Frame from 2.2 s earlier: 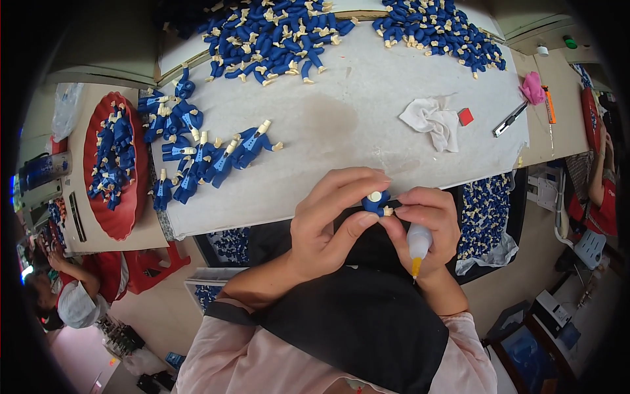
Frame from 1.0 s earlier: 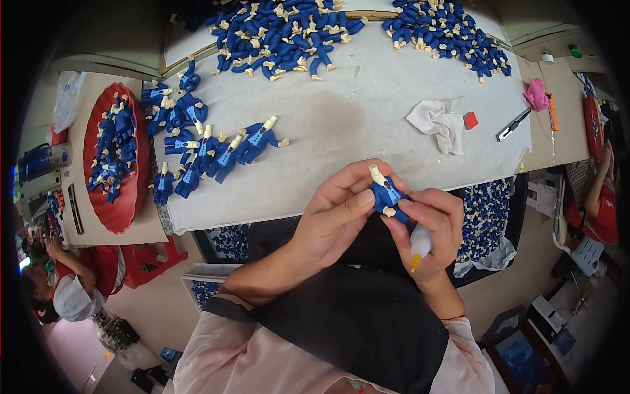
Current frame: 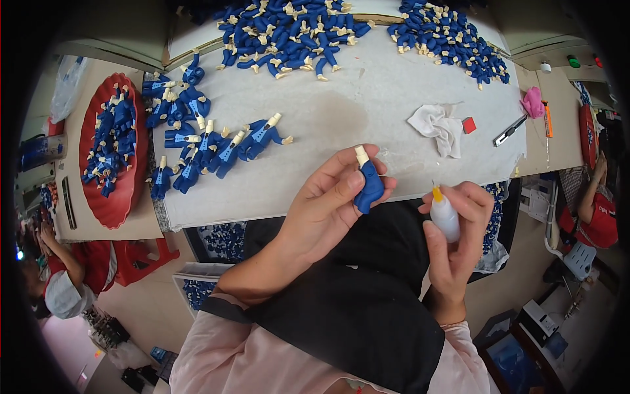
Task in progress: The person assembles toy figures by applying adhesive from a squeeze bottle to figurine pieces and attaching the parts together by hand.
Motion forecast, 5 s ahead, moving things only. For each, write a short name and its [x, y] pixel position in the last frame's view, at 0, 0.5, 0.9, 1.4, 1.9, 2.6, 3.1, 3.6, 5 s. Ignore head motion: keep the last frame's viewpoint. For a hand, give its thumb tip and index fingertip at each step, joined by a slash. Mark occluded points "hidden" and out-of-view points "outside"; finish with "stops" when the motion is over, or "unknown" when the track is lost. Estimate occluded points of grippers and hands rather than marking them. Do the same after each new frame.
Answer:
glue squeeze bottle with yellow nozzle: [445, 217] [449, 260] [438, 256] [437, 254] [436, 252] [429, 254] [437, 243] [420, 52] [456, 232]
blue toy figurine body: [369, 184] [380, 195] [380, 198] [380, 200] [378, 198] [373, 185] [373, 183] [349, 184] [400, 191]
left hand: [358, 174]/[372, 147] [366, 185]/[388, 160] [369, 183]/[389, 158] [373, 188]/[391, 162] [372, 190]/[384, 158] [375, 194]/[373, 161] [375, 193]/[373, 160] [336, 184]/[346, 153] [399, 207]/[401, 182]
right hand: [427, 226]/[447, 197] [406, 274]/[461, 253] [400, 268]/[450, 247] [400, 263]/[449, 245] [400, 258]/[447, 244] [395, 262]/[442, 244] [399, 252]/[447, 231] [399, 55]/[400, 33] [420, 206]/[431, 197]

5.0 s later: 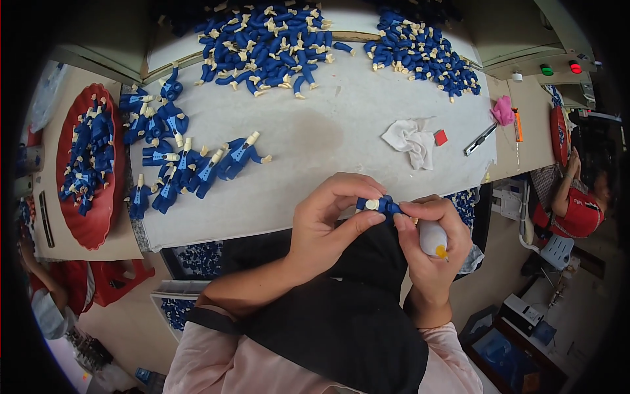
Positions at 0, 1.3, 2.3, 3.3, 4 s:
glue squeeze bottle with yellow nozzle: [432, 239] [421, 242] [412, 202] [452, 218] [417, 236]
blue toy figurine body: [376, 205] [377, 211] [367, 195] [372, 209] [376, 202]
blue toy arm piece: [395, 209] [387, 210] [383, 190] [372, 183] [390, 207]
right hand: [396, 217]/[406, 208] [393, 218]/[402, 210] [383, 193]/[390, 192] [415, 208]/[428, 180] [380, 221]/[399, 199]

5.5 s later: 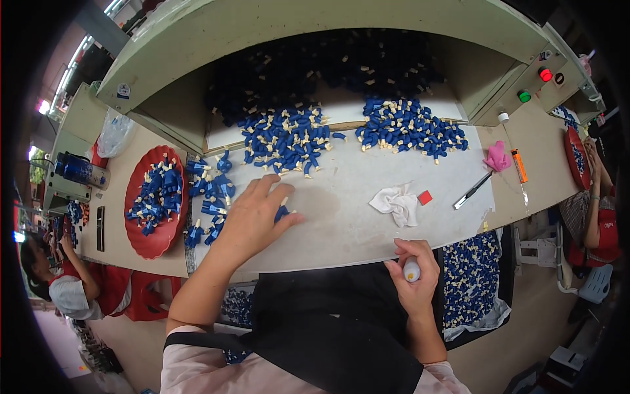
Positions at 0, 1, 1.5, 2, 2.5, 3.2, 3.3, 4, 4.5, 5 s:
glue squeeze bottle with yellow nozzle: [411, 269] [417, 263] [426, 268] [420, 288] [398, 294] [397, 294] stops
blue toy figurine body: hidden [355, 157] [360, 232] [361, 250] [360, 253] [359, 251] [358, 250] [356, 246] [353, 243] [358, 247]
left hand: [296, 210]/[289, 187] [335, 152]/[343, 139] [347, 229]/[367, 213] [347, 249]/[369, 232] [345, 252]/[368, 235] [346, 254]/[366, 236] [346, 254]/[365, 235] [348, 252]/[360, 230] [346, 251]/[358, 225] [348, 250]/[366, 229]
right hand: [385, 262]/[399, 243] [398, 271]/[415, 246] [410, 280]/[426, 251] [396, 301]/[437, 276] [371, 304]/[411, 286] [369, 303]/[410, 286] [370, 303]/[410, 286] [367, 302]/[407, 285] [366, 303]/[402, 286] [364, 306]/[400, 285]

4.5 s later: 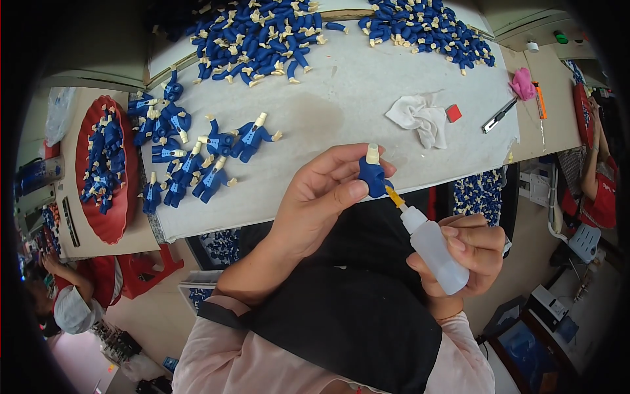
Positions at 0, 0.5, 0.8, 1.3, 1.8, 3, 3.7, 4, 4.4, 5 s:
glue squeeze bottle with yellow nozzle: [436, 253] [438, 252] [439, 250] [441, 248] [481, 177] [458, 118] [461, 221] [448, 226] [443, 228] [433, 242]
blue toy figurine body: [372, 174] [378, 180] [383, 186] [385, 187] [342, 149] [330, 158] [383, 190] stops
blue toy arm piece: hidden hidden hidden hidden hidden [411, 103] [411, 193] [399, 193] [396, 193] [391, 197]
left hand: [365, 188]/[376, 148] [368, 186]/[385, 152] [371, 188]/[392, 159] [372, 187]/[390, 161] [330, 158]/[345, 125] [311, 164]/[330, 133] [369, 195]/[382, 168] [371, 198]/[385, 169] [372, 201]/[382, 168] [370, 207]/[376, 173]
right hand: [398, 261]/[451, 242] [397, 267]/[449, 240] [399, 265]/[450, 237] [401, 260]/[455, 235] [453, 177]/[484, 157] [416, 117]/[421, 97] [410, 201]/[417, 191] [396, 203]/[406, 191] [392, 202]/[403, 192] [394, 200]/[398, 194]

